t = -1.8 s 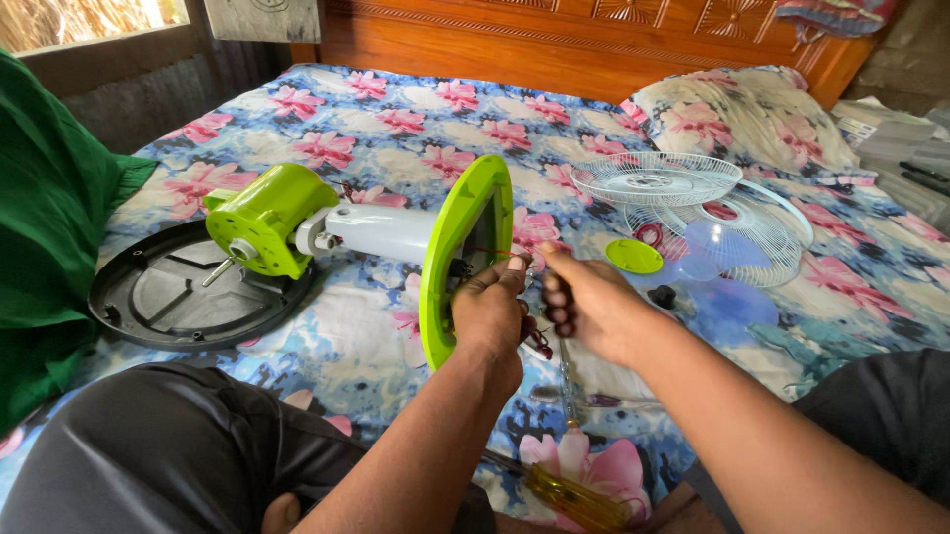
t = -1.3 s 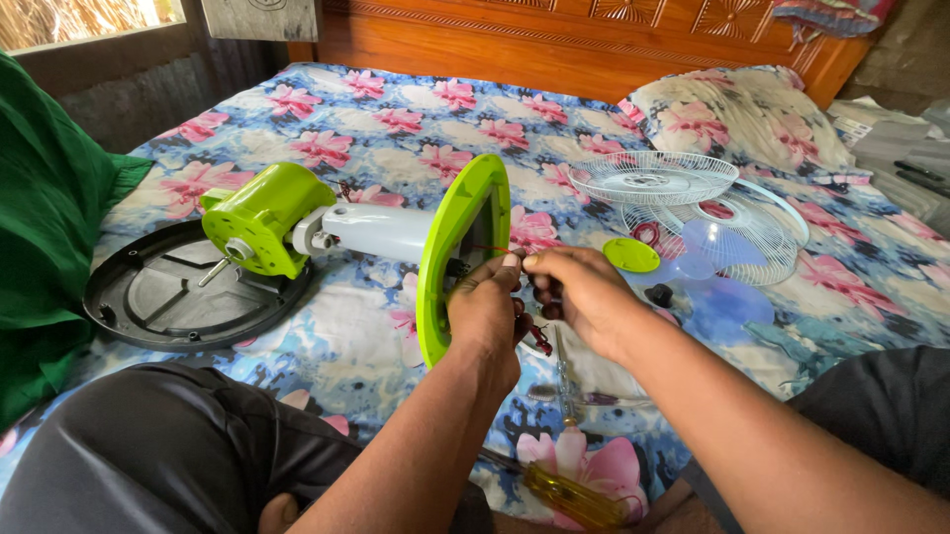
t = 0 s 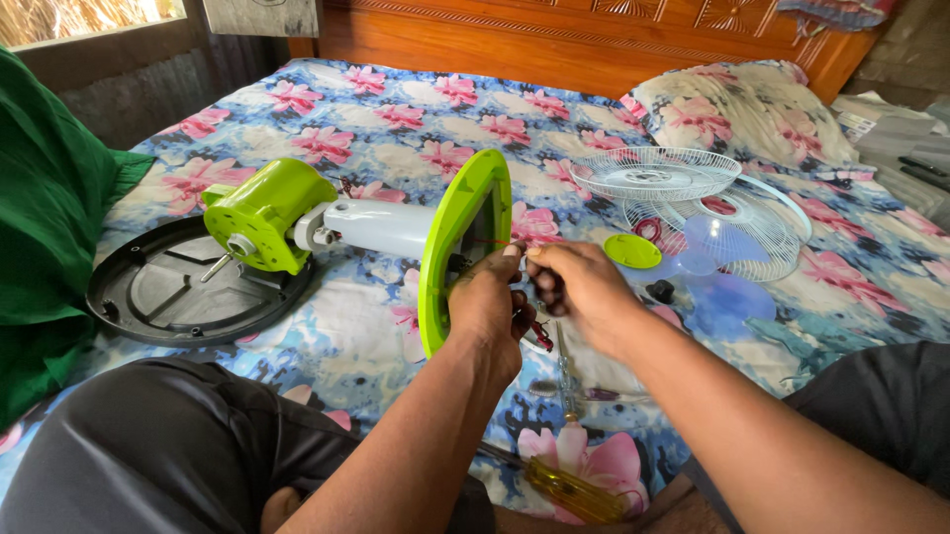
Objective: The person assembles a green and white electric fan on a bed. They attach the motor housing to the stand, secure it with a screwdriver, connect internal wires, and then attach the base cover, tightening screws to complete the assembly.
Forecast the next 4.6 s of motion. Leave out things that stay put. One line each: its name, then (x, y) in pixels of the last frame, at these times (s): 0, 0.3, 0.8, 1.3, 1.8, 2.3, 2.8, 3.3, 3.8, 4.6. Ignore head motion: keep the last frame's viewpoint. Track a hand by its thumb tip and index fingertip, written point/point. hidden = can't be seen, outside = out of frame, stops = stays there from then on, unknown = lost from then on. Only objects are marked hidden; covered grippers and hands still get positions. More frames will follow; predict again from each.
white power cord with red and black wires: (530, 300) (532, 296) (530, 240) (516, 305) (513, 305) (515, 307) (514, 309) (517, 299) (519, 233) (519, 248)
left hand: (508, 251)/(520, 249) (510, 249)/(521, 248) (569, 317)/(515, 256) (468, 269)/(458, 224) (404, 264)/(385, 227) (425, 243)/(400, 230) (399, 243)/(438, 251) (433, 280)/(434, 244) (431, 283)/(433, 253) (172, 302)/(138, 315)
right hand: (530, 255)/(528, 267) (537, 255)/(534, 251) (547, 230)/(540, 232) (513, 214)/(507, 213) (467, 240)/(458, 233) (501, 247)/(492, 250) (550, 332)/(528, 323) (539, 307)/(530, 304) (534, 229)/(530, 234) (520, 261)/(512, 264)

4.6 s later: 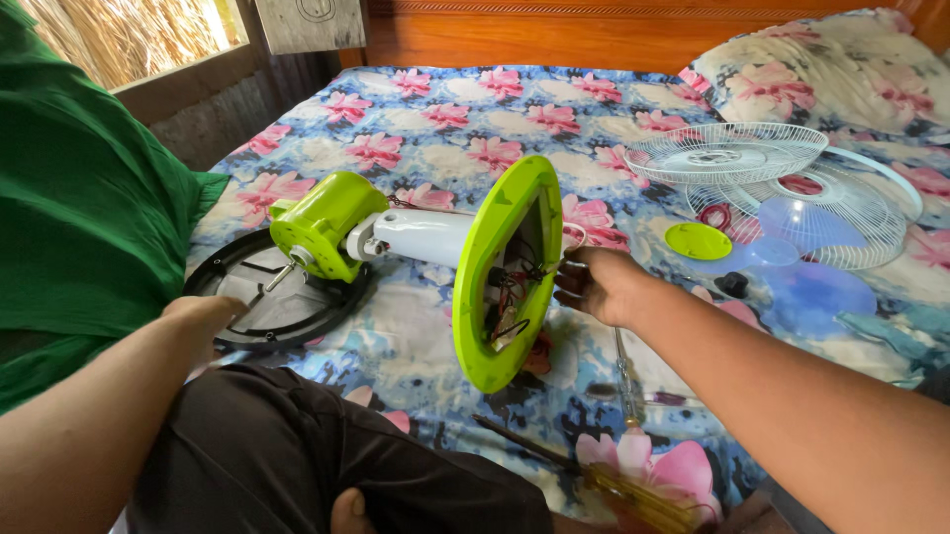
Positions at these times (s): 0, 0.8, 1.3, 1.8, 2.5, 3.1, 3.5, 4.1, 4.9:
green and white fan body: (439, 240) (464, 230) stops
round black base cover: (276, 291) (265, 254) (202, 283) (366, 43) (789, 237) (658, 284) (651, 289) (620, 283) (579, 226)
white power cord with red and black wires: (570, 245) (575, 256) (578, 256) (593, 269) (593, 269) (593, 269) (572, 277) (590, 246) (627, 226)
left hand: (246, 307)/(219, 319) (223, 248)/(220, 250) (97, 253)/(103, 262) (134, 64)/(222, 38) (658, 294)/(655, 309) (650, 375)/(645, 307) (614, 389)/(623, 316) (579, 368)/(581, 303) (563, 289)/(528, 235)
right hand: (573, 256)/(564, 260) (558, 266)/(546, 259) (557, 263)/(551, 257) (594, 281)/(593, 286) (785, 167)/(742, 168) (628, 251)/(618, 268) (597, 270)/(600, 284) (627, 277)/(615, 263) (629, 208)/(624, 222)

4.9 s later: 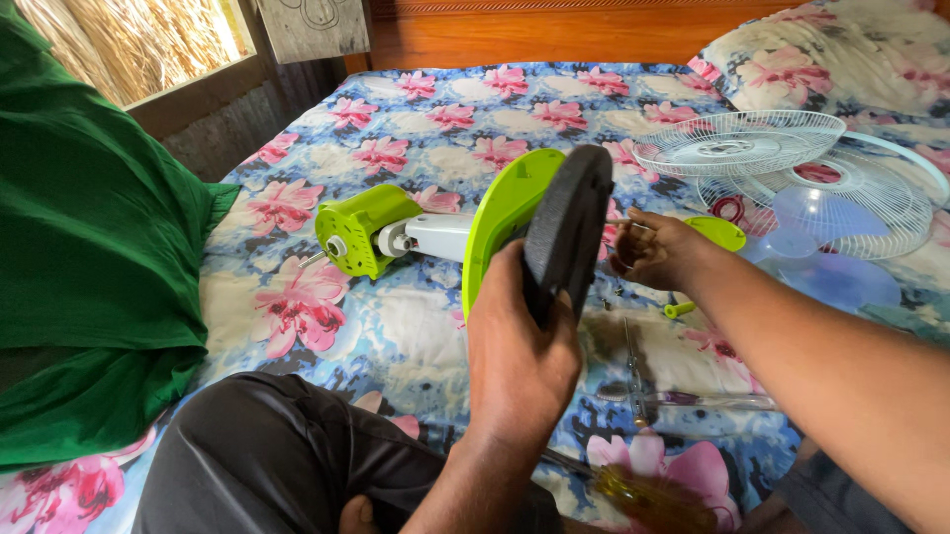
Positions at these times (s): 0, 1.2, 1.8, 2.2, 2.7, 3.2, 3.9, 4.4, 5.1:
green and white fan body: (454, 237) (454, 238) (417, 240) (406, 251) (417, 256) (420, 250) (417, 250) (249, 182) (234, 328)
round black base cover: (568, 237) (549, 254) (543, 222) (537, 212) (536, 235) (532, 245) (521, 261) (407, 224) (364, 212)
white power cord with red and black wires: (626, 230) (617, 226) hidden hidden hidden hidden (522, 202) stops
left hand: (560, 298)/(523, 245) (534, 288)/(465, 215) (520, 268)/(469, 196) (513, 279)/(457, 204) (505, 283)/(429, 224) (506, 288)/(456, 250) (487, 285)/(449, 246) (308, 188)/(268, 162) (243, 148)/(193, 102)
right hand: (631, 210)/(627, 224) (603, 212)/(579, 221) (592, 211)/(563, 217) (589, 206)/(558, 212) (594, 203)/(579, 214) (590, 207)/(574, 216) (578, 218)/(559, 219) (500, 178)/(498, 163) (497, 161)/(460, 144)

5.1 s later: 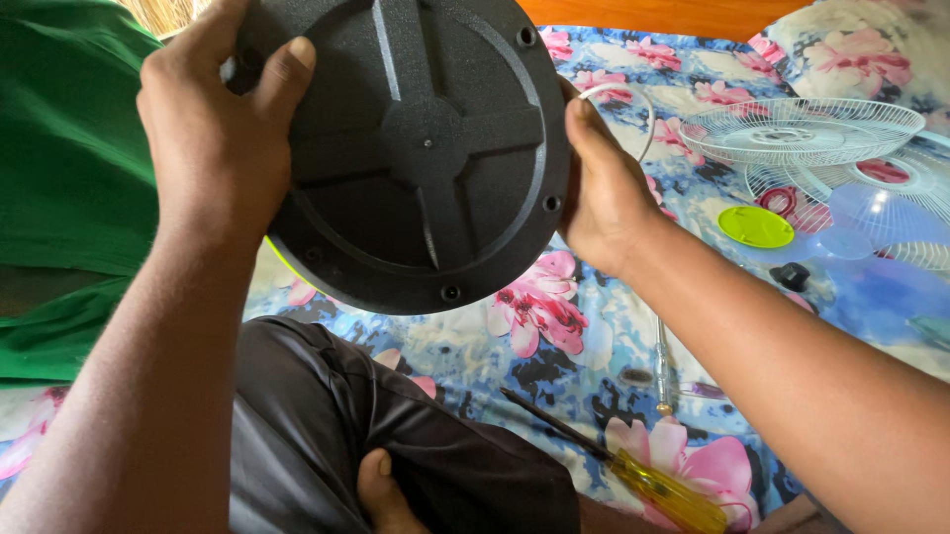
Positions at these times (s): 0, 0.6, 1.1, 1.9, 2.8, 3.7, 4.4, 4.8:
green and white fan body: (279, 252) (256, 231) hidden hidden (257, 99) hidden hidden (298, 86)
round black base cover: (422, 144) (417, 145) (409, 150) (411, 157) (436, 157) (437, 143) (442, 136) (463, 167)
left hand: (302, 50)/outside (303, 44)/outside (300, 32)/outside (303, 43)/outside (326, 113)/(277, 16) (302, 73)/(251, 27) (326, 60)/(287, 23) (388, 103)/(370, 84)
right hand: (574, 102)/(530, 81) (568, 111)/(526, 97) (574, 122)/(518, 118) (547, 115)/(544, 78) (558, 97)/(549, 62) (562, 77)/(552, 40) (566, 75)/(559, 49) (584, 95)/(544, 122)

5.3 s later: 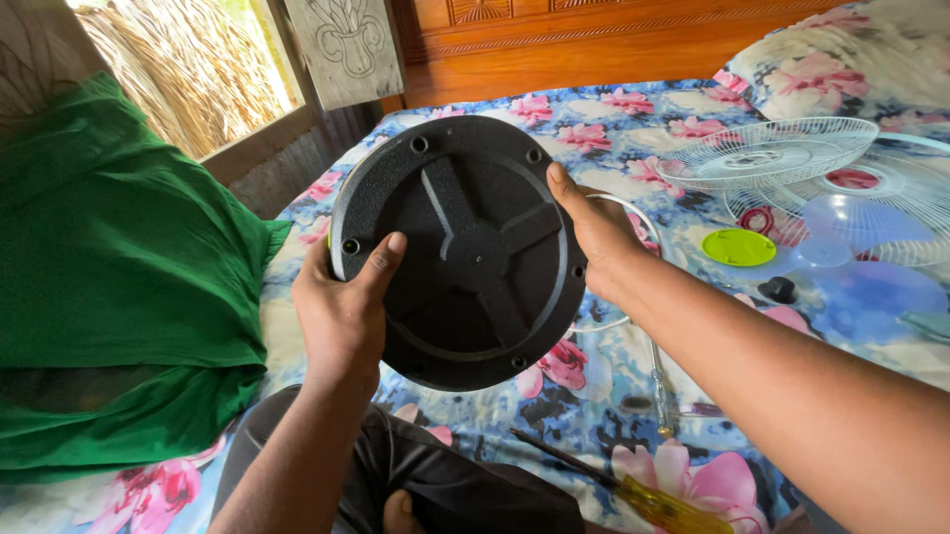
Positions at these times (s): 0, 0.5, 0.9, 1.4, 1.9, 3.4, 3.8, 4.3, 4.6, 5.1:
green and white fan body: (338, 200) (436, 219) (442, 212) (441, 211) (430, 221) (419, 230) (418, 231) (417, 237) (409, 240) (410, 243)
round black base cover: (468, 257) (518, 290) (518, 284) (506, 291) (511, 288) (506, 290) (504, 291) (511, 300) stops
small metal screw: hidden hidden hidden hidden hidden (640, 319) (642, 315) (575, 273) (512, 232) (511, 227)
left hand: (399, 240)/(376, 232) (471, 293)/(441, 266) (480, 254)/(436, 248) (481, 263)/(448, 249) (492, 266)/(454, 254) (495, 263)/(459, 248) (494, 263)/(458, 249) (506, 247)/(473, 233) stops
right hand: (556, 171)/(539, 196) (591, 218)/(580, 218) (593, 222)/(585, 220) (582, 238)/(576, 234) (579, 229)/(574, 247) (644, 319)/(640, 310) (647, 316)/(650, 310) (572, 222)/(571, 212) (521, 235)/(519, 225) (518, 228)/(534, 222)

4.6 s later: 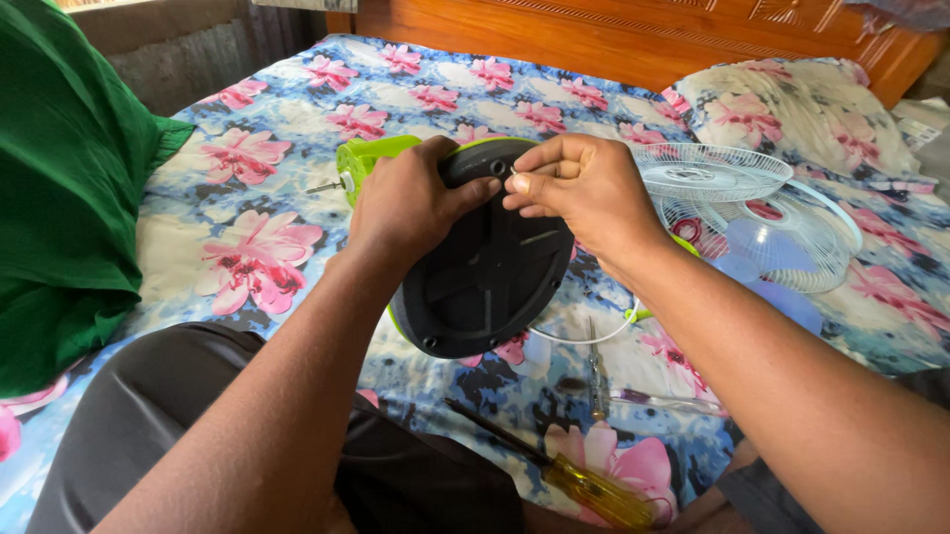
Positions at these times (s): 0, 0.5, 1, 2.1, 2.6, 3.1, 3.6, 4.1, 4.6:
green and white fan body: (378, 154) (380, 158) (376, 153) (373, 158) (371, 160) (374, 158) (377, 184) stops
round black base cover: (484, 252) (482, 252) (487, 249) (490, 244) (489, 245) (490, 245) (507, 251) stops
yellow-handled screwdriver: (561, 473) (561, 473) (561, 473) (625, 244) (619, 241) (632, 215) (651, 229) (672, 198) (671, 202)
left hand: (499, 190)/(455, 167) (502, 188)/(458, 163) (495, 187)/(457, 165) (496, 175)/(453, 163) (495, 177)/(454, 162) (496, 179)/(457, 161) (516, 179)/(476, 165) (516, 182)/(474, 170) (513, 189)/(484, 163)
right hand: (520, 176)/(516, 165) (510, 169)/(528, 167) (577, 369)/(590, 380) (660, 278)/(652, 257) (645, 276)/(638, 254) (665, 247)/(660, 227) (688, 222)/(680, 259) (727, 231)/(718, 203) (726, 226)/(723, 188)

